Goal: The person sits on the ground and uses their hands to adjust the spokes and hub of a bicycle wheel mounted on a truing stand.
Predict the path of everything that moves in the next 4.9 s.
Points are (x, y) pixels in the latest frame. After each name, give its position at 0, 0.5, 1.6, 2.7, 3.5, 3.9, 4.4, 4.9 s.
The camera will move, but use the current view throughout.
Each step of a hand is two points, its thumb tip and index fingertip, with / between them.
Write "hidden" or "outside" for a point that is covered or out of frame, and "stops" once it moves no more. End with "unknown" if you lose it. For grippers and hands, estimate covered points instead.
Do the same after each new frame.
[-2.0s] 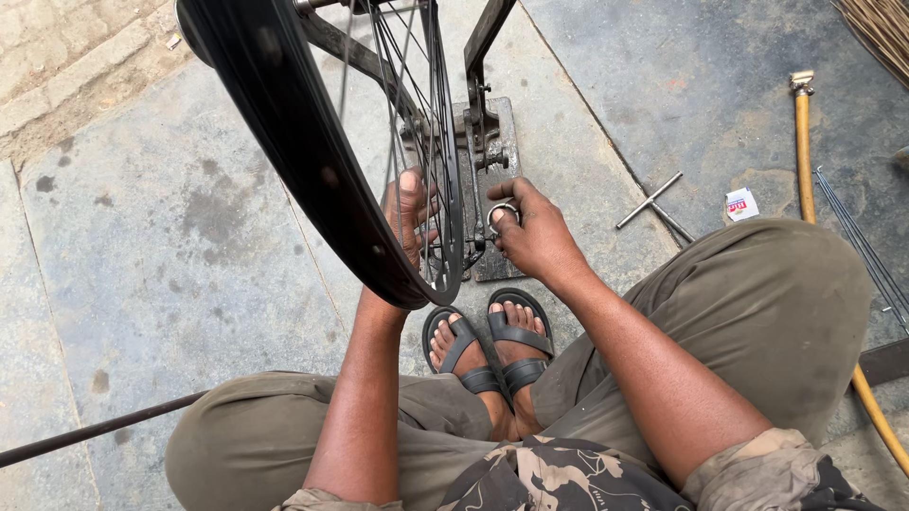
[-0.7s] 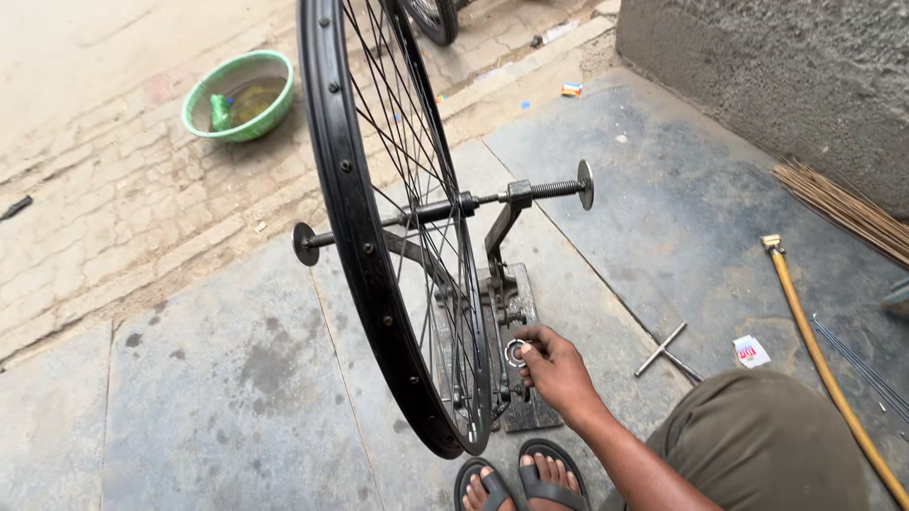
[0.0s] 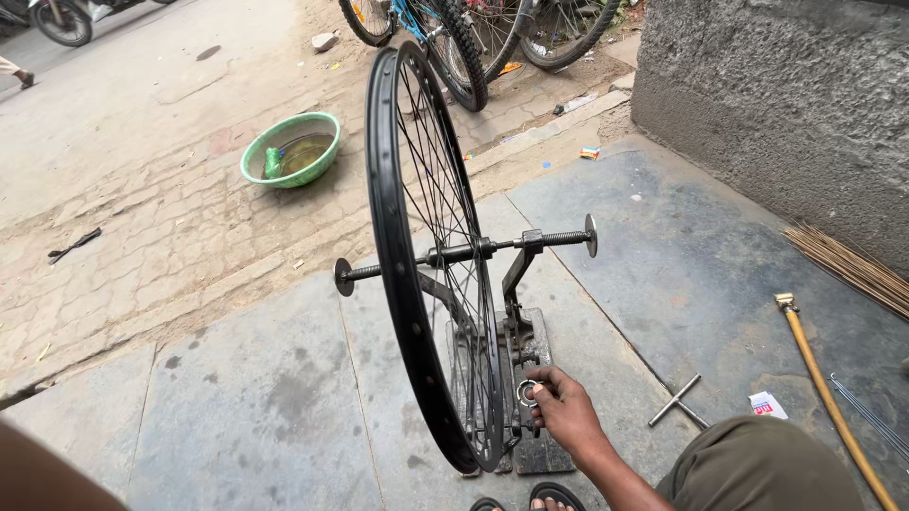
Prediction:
black spoked bicycle wheel: (438, 255) (442, 244) (450, 251) (465, 237) (485, 234) (486, 243) (479, 250) (483, 258)
round metal spoke wrench: (528, 392) (535, 385) (548, 382) (541, 381) (552, 374) (552, 382) (555, 370) (553, 347)
left hand: (479, 177)/outside (563, 322)/(498, 140) (511, 97)/outside (451, 87)/outside (527, 49)/outside (528, 188)/(486, 40) (515, 66)/outside (488, 366)/(425, 307)
right hand: (536, 389)/(526, 379) (542, 381)/(534, 372) (557, 377)/(547, 368) (549, 377)/(539, 369) (562, 372)/(552, 363) (558, 376)/(550, 372) (562, 365)/(554, 356) (563, 343)/(555, 334)

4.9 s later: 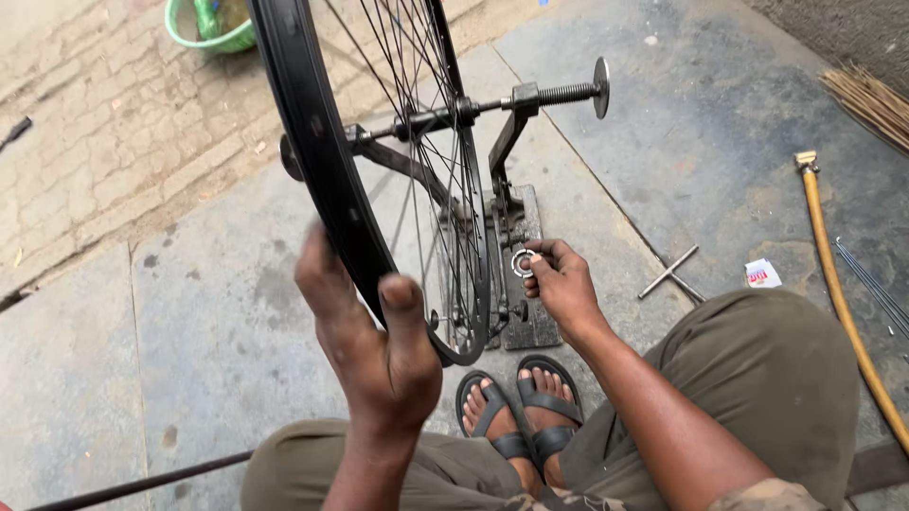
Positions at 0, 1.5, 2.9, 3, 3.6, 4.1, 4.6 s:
black spoked bicycle wheel: (391, 156) (377, 215) (380, 230) (382, 233) (382, 236) stops
round metal spoke wrench: (524, 263) (495, 289) (493, 290) (493, 292) (471, 322) stops
left hand: (401, 283)/(333, 223) (403, 278)/(434, 309) (427, 288)/(433, 280) (420, 281)/(431, 271) (454, 292)/(452, 295) stops
right hand: (534, 258)/(526, 249) (503, 283)/(498, 273) (496, 286)/(495, 277) (497, 288)/(496, 278) (477, 315)/(466, 309) (477, 311)/(468, 308) (470, 320)/(462, 308)

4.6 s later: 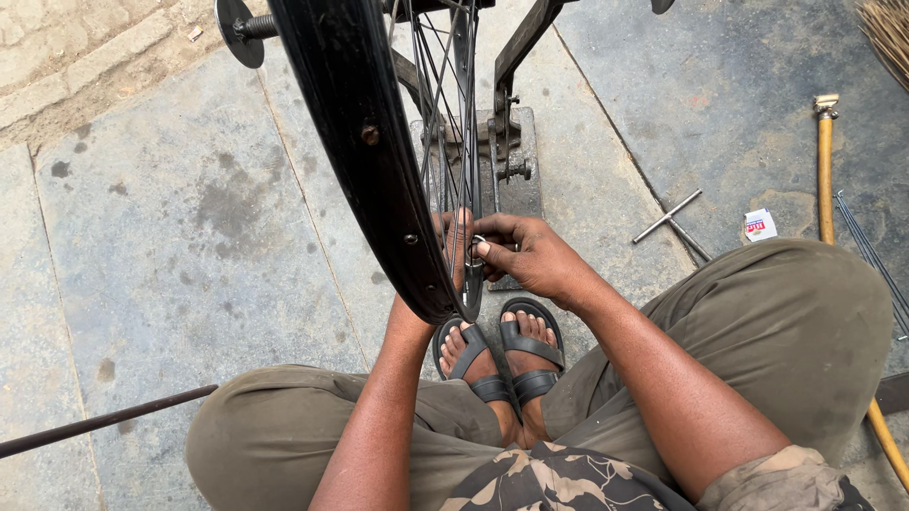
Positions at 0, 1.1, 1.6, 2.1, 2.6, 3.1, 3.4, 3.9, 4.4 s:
round metal spoke wrench: (477, 250) (474, 256) (472, 251) (473, 256) (489, 235) (474, 245) (476, 246) (471, 248) (469, 256)
left hand: (466, 215)/(463, 223) (456, 237)/(451, 239) (454, 232)/(451, 230) (449, 227)/(447, 221) (453, 234)/(448, 213) (452, 229)/(447, 206) (457, 228)/(453, 216) (454, 231)/(456, 221) (464, 250)/(468, 248)
right hand: (478, 248)/(468, 235) (482, 263)/(478, 237) (471, 265)/(488, 250) (476, 262)/(466, 239) (491, 238)/(491, 216) (476, 249)/(472, 227) (479, 246)/(472, 231) (476, 249)/(471, 232) (475, 264)/(476, 227)

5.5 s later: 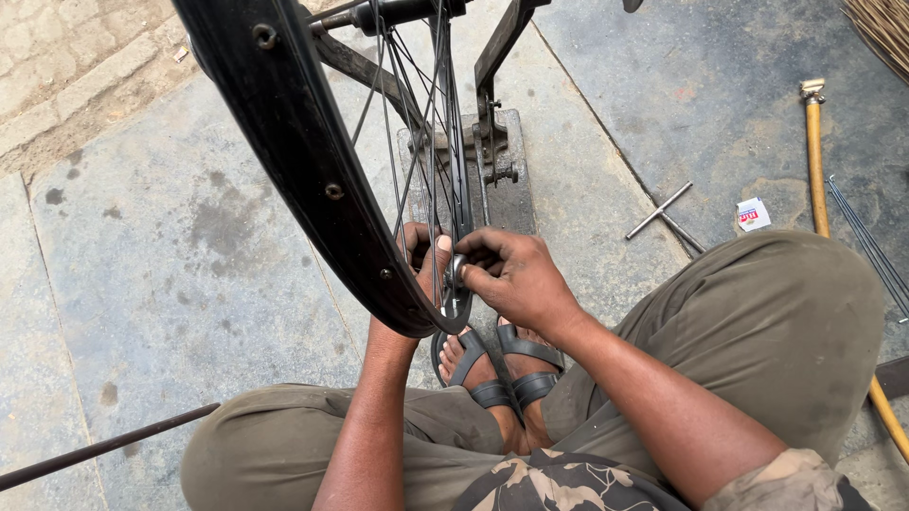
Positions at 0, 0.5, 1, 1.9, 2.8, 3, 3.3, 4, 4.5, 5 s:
round metal spoke wrench: (457, 270) (467, 259) (459, 265) (464, 269) (464, 266) (462, 264) (465, 265) (461, 248) (462, 250) (458, 258)
left hand: (446, 241)/(442, 245) (448, 239)/(441, 246) (443, 238)/(446, 229) (459, 248)/(440, 257) (449, 246)/(440, 255) (456, 240)/(460, 250) (469, 243)/(456, 268) (437, 235)/(451, 246) (439, 239)/(443, 232) (438, 234)/(455, 240)
right hand: (463, 269)/(460, 258) (476, 252)/(468, 240) (469, 265)/(469, 252) (478, 272)/(467, 233) (470, 272)/(474, 254) (469, 264)/(481, 259) (471, 279)/(466, 258) (465, 248)/(457, 230) (464, 256)/(463, 237) (456, 266)/(464, 244)

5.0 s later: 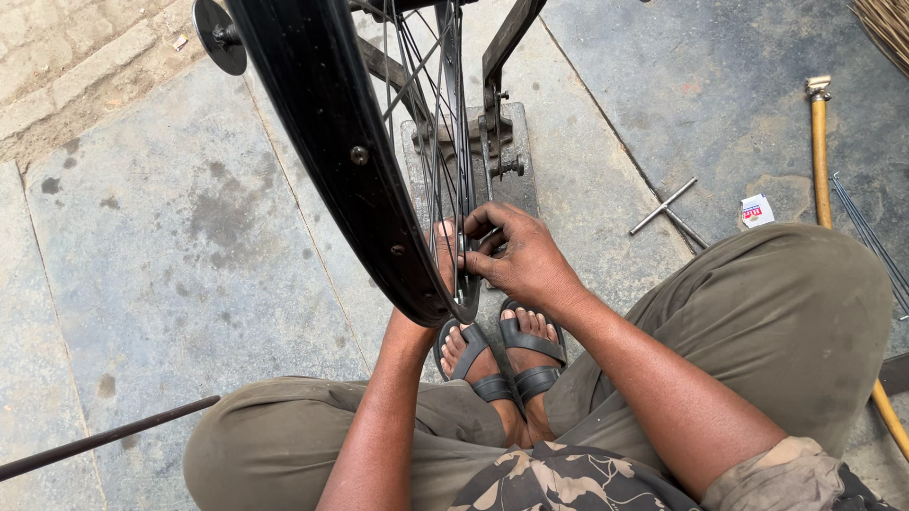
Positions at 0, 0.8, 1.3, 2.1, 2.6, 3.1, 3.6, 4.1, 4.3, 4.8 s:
black spoked bicycle wheel: (375, 145) (371, 136) (370, 129) (346, 129) (338, 128) (339, 131) (350, 131) (355, 126) (351, 122) (355, 136)
left hand: (443, 227)/(460, 233) (457, 244)/(449, 228) (461, 243)/(451, 224) (454, 241)/(460, 234) (430, 232)/(439, 227) (431, 238)/(441, 229) (443, 235)/(446, 254) (468, 248)/(459, 250) (446, 238)/(438, 246) (439, 231)/(447, 226)
right hand: (461, 259)/(469, 237) (473, 256)/(473, 237) (470, 257)/(469, 242) (470, 270)/(465, 238) (458, 264)/(460, 240) (472, 255)/(480, 244) (466, 280)/(467, 247) (471, 277)/(470, 254) (465, 261)/(469, 244) (466, 256)/(467, 241)

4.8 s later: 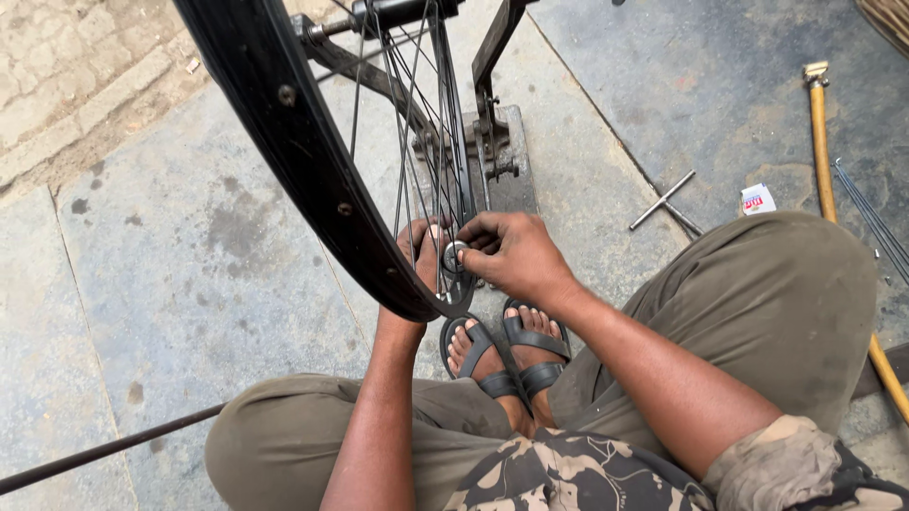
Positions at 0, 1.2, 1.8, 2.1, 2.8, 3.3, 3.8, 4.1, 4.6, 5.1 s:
round metal spoke wrench: (454, 257) (460, 250) (460, 249) (459, 258) (462, 256) (462, 253) (431, 248) (449, 241) (457, 248) (462, 252)
left hand: (437, 229)/(445, 224) (443, 226)/(440, 229) (443, 239)/(449, 225) (446, 236)/(462, 234) (460, 241)/(462, 244) (449, 244)/(450, 238) (426, 237)/(418, 221) (449, 239)/(445, 219) (458, 245)/(448, 233) (464, 251)/(465, 247)
right hand: (463, 253)/(464, 238) (471, 254)/(462, 231) (473, 249)/(474, 235) (467, 276)/(459, 236) (470, 258)/(468, 244) (471, 252)/(479, 240) (476, 256)/(473, 240) (477, 254)/(471, 240) (475, 266)/(476, 229) (471, 260)/(471, 240)

